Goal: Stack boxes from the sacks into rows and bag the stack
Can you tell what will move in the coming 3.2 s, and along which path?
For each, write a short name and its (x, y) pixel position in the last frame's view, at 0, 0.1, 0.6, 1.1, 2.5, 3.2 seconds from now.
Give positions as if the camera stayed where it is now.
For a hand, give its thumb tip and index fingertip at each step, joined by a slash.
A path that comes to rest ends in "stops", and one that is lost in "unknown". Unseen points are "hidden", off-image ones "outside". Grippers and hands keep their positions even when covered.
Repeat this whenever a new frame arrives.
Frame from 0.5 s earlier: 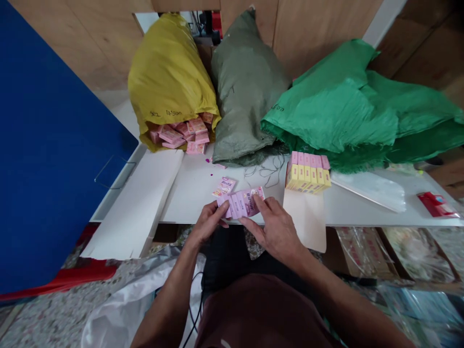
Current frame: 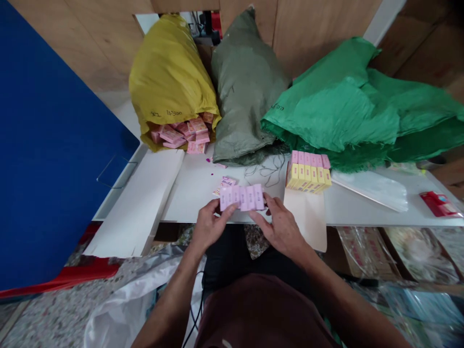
row of purple boxes: (241, 198) (254, 194) (261, 200) (278, 199) (308, 188) (307, 187)
bright green woven sack: (347, 109) (347, 109) (347, 109) (347, 109) (347, 109) (360, 100)
left hand: (236, 206)/(233, 204) (246, 215)/(234, 198) (255, 225)/(246, 205) (262, 208)/(260, 206) (299, 198)/(301, 186) (304, 122)/(322, 95)
right hand: (254, 212)/(258, 195) (264, 206)/(261, 200) (274, 207)/(269, 200) (284, 208)/(289, 198) (315, 203)/(318, 184) (386, 99)/(375, 101)

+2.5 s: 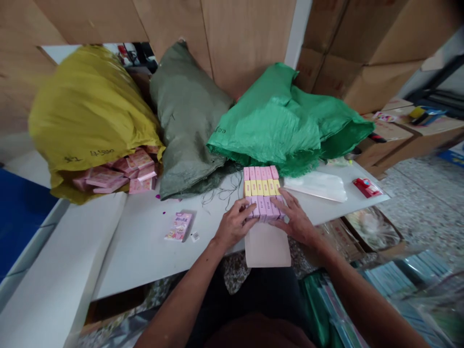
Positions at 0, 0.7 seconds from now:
left hand: (257, 220)/(257, 207) (246, 143)/(253, 118)
right hand: (273, 220)/(272, 200) (304, 115)/(298, 117)

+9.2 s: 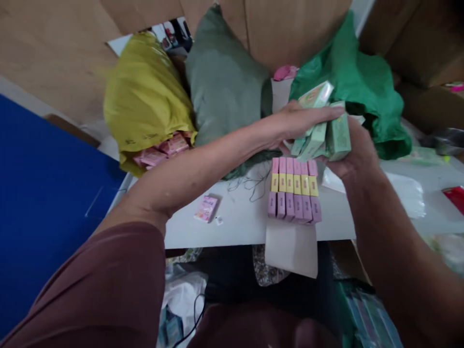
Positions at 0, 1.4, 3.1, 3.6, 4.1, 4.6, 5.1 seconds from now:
row of green boxes: (322, 126) (229, 207) (228, 204) (229, 201) stops
left hand: (333, 112)/(311, 129) (212, 198)/(224, 200) (223, 208)/(206, 197) (225, 206)/(208, 195) (232, 205)/(211, 194) (231, 207)/(212, 198) (230, 207)/(214, 199)
right hand: (338, 109)/(313, 112) (226, 212)/(236, 193) (239, 205)/(240, 199) (234, 203)/(243, 192) (234, 203)/(246, 192) (245, 197)/(247, 196) (241, 200)/(248, 199)

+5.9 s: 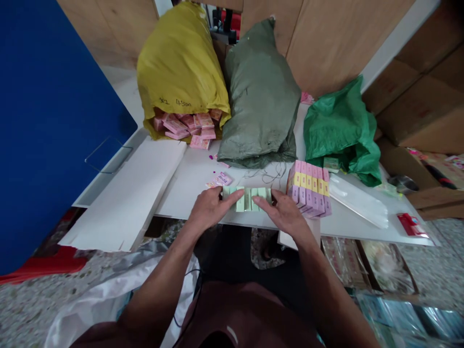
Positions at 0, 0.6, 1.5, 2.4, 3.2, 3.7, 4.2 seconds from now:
row of green boxes: (246, 198) (246, 195) (249, 194) (245, 194) (241, 189) (241, 191) (243, 192)
small green box: hidden hidden hidden hidden (303, 196) (333, 158) (333, 158)
left hand: (242, 191)/(228, 198) (250, 193)/(226, 194) (255, 193)/(227, 184) (252, 195)/(225, 189) (253, 192)/(226, 182) stops
right hand: (255, 196)/(262, 198) (258, 190)/(256, 199) (257, 194)/(258, 192) (263, 190)/(258, 192) (325, 192)/(318, 187) (361, 153)/(364, 151) (257, 191)/(251, 197)

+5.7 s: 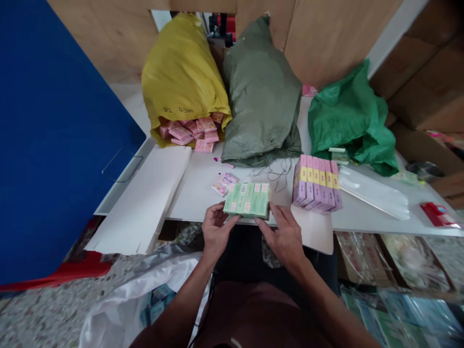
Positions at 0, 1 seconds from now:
row of green boxes: (247, 199) (325, 227)
left hand: (238, 216)/(224, 209) (309, 232)/(303, 219)
right hand: (259, 219)/(265, 203) (340, 240)/(343, 232)

